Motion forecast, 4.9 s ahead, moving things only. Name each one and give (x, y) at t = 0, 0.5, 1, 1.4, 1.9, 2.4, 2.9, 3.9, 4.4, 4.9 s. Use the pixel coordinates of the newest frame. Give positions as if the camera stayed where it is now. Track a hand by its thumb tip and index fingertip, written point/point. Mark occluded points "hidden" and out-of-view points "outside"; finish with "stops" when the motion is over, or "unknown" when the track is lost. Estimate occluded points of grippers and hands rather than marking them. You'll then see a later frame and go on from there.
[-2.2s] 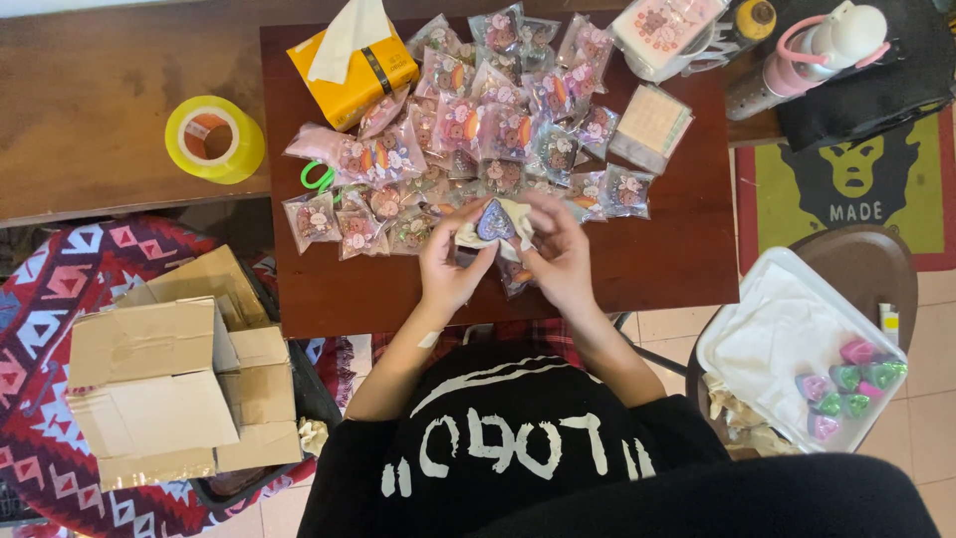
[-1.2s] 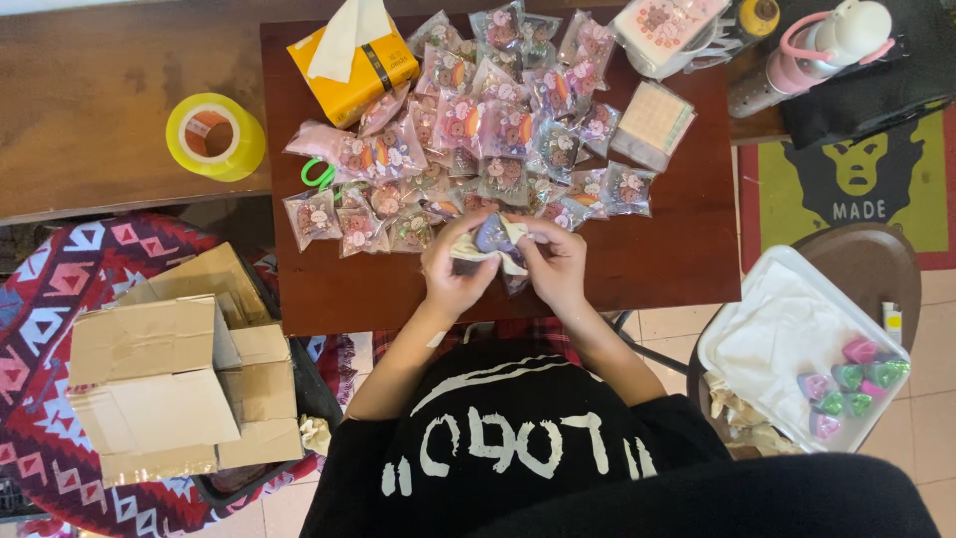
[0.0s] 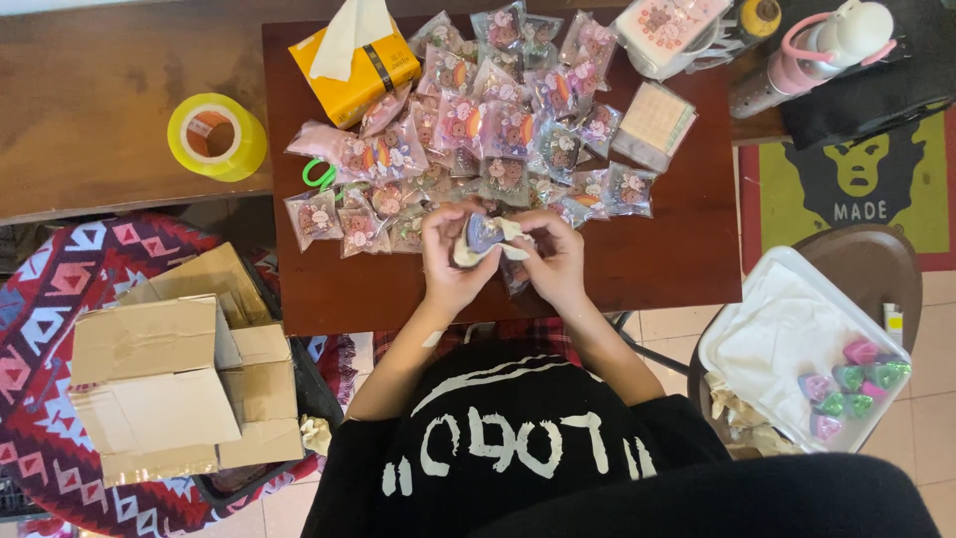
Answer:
purple heart-shaped box: (482, 233) (485, 234) (470, 231) (475, 231) (485, 227) (508, 254) (509, 248) (614, 130) (617, 124) (615, 121)
crumpled beige tissue: (499, 239) (512, 232) (516, 230) (516, 267) stops
small filled pink-purple packet: (515, 276) (515, 276) (515, 276) (529, 257) (571, 242) (555, 261) stops
left hand: (497, 246)/(463, 214) (500, 243)/(464, 209) (494, 236)/(461, 199) (500, 224)/(477, 209) (506, 232)/(485, 205) (531, 279)/(514, 238) (541, 274)/(512, 221) (617, 150)/(637, 65) (624, 146)/(649, 85) (615, 135)/(628, 103)
right hand: (513, 239)/(519, 228) (508, 243)/(508, 220) (522, 234)/(523, 217) (536, 279)/(543, 238) (599, 251)/(606, 243) (574, 258)/(559, 245) (620, 200)/(618, 189) (647, 122)/(663, 99) (641, 139)/(628, 111) (667, 120)/(649, 89)

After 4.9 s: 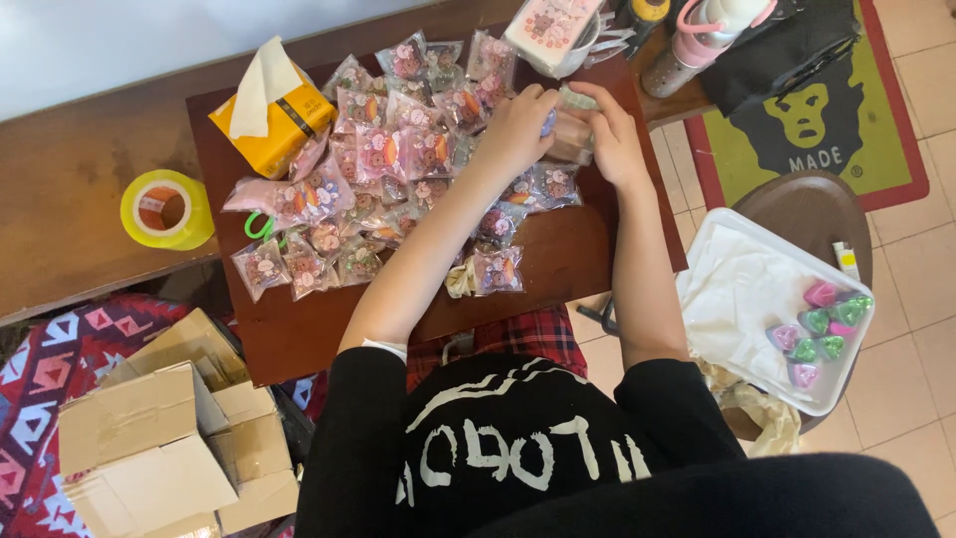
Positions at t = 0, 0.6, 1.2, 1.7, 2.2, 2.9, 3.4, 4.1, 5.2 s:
purple heart-shaped box: (548, 123) (531, 154) (524, 164) (539, 159) (536, 164) (414, 171) (409, 208) (429, 219) (462, 193)
pale pink backing card: hidden (567, 156) (566, 165) (573, 159) (536, 154) (473, 146) (455, 173) hidden (408, 181)
small clear printed plastic bag: hidden hidden hidden hidden hidden (420, 130) (422, 165) (434, 188) (466, 172)
left hand: (552, 136)/(556, 104) (536, 157)/(533, 140) (542, 170)/(536, 163) (549, 158)/(546, 153) (552, 169)/(567, 117) (453, 171)/(419, 118) (441, 200)/(399, 159) (458, 220)/(402, 158) (409, 191)/(387, 174)
right hand: (595, 114)/(573, 87) (582, 108)/(573, 89) (570, 135)/(571, 102) (565, 136)/(566, 106) (566, 133)/(564, 108) (562, 119)/(562, 105) (437, 232)/(428, 197) (440, 238)/(427, 201) (483, 188)/(462, 179)

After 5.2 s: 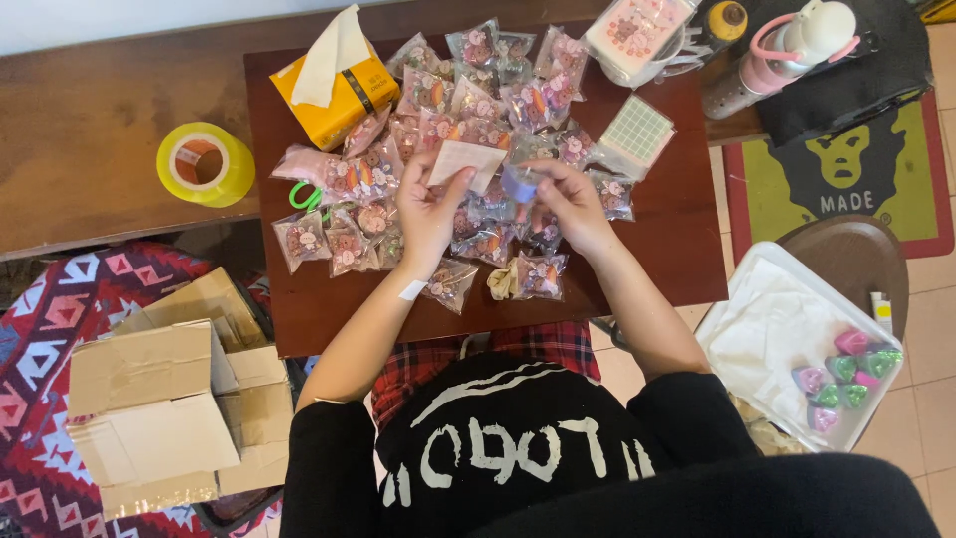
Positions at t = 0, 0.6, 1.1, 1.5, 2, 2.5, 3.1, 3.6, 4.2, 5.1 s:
pale pink backing card: (468, 164) (466, 167) (475, 176) (483, 184) (490, 202) (484, 204) (482, 199) (485, 199) (499, 200) (505, 205)
small clear printed plastic bag: (526, 164) (527, 166) (529, 163) (527, 168) (522, 173) (516, 176) (503, 180) (500, 189) (502, 196) (506, 199)
left hand: (467, 174)/(448, 155) (471, 179)/(454, 171) (483, 190)/(461, 178) (493, 196)/(472, 182) (505, 208)/(485, 190) (504, 207)/(480, 177) (500, 205)/(481, 174) (493, 203)/(488, 179) (491, 197)/(494, 179) (485, 187)/(489, 174)
right hand: (542, 182)/(519, 171) (546, 175)/(521, 174) (548, 170)/(541, 175) (541, 179)/(541, 185) (536, 181)/(533, 187) (537, 183)/(539, 177) (516, 206)/(510, 190) (516, 203)/(516, 192) (512, 205)/(522, 184) (527, 199)/(531, 186)

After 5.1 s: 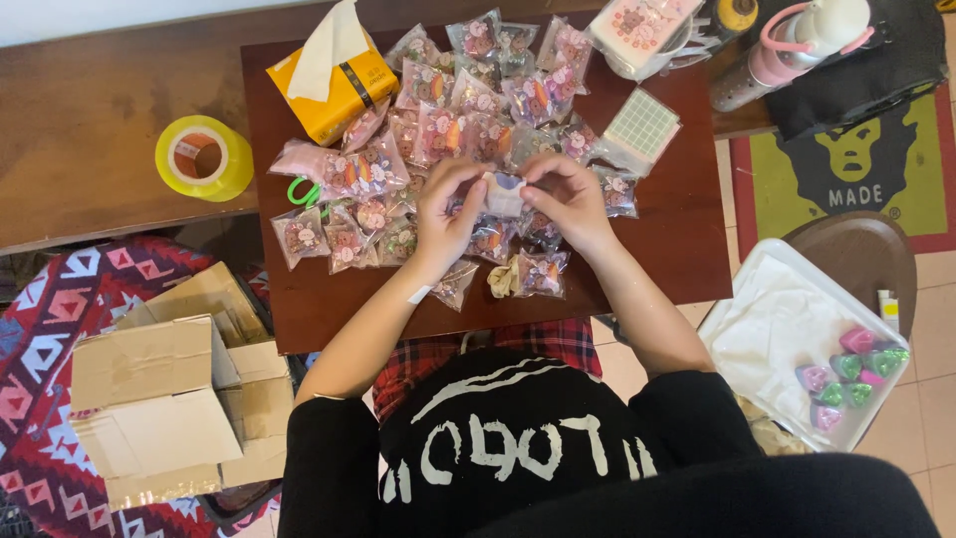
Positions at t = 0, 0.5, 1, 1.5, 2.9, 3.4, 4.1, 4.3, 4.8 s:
pale pink backing card: (503, 200) (505, 201) (507, 201) (509, 204) (512, 192) (514, 186) (513, 205) (500, 179) hidden
left hand: (483, 182)/(487, 168) (487, 187)/(488, 179) (483, 184)/(487, 171) (484, 187)/(487, 164) (489, 186)/(489, 177) (490, 186)/(485, 155) (495, 198)/(502, 178) (491, 199)/(488, 168) (451, 158)/(430, 130)
right hand: (526, 194)/(530, 180) (527, 188)/(530, 182) (533, 182)/(539, 176) (536, 183)/(535, 166) (533, 178)/(533, 173) (539, 180)/(550, 154) (539, 207)/(547, 190) (537, 182)/(539, 173) (562, 153)/(561, 160)

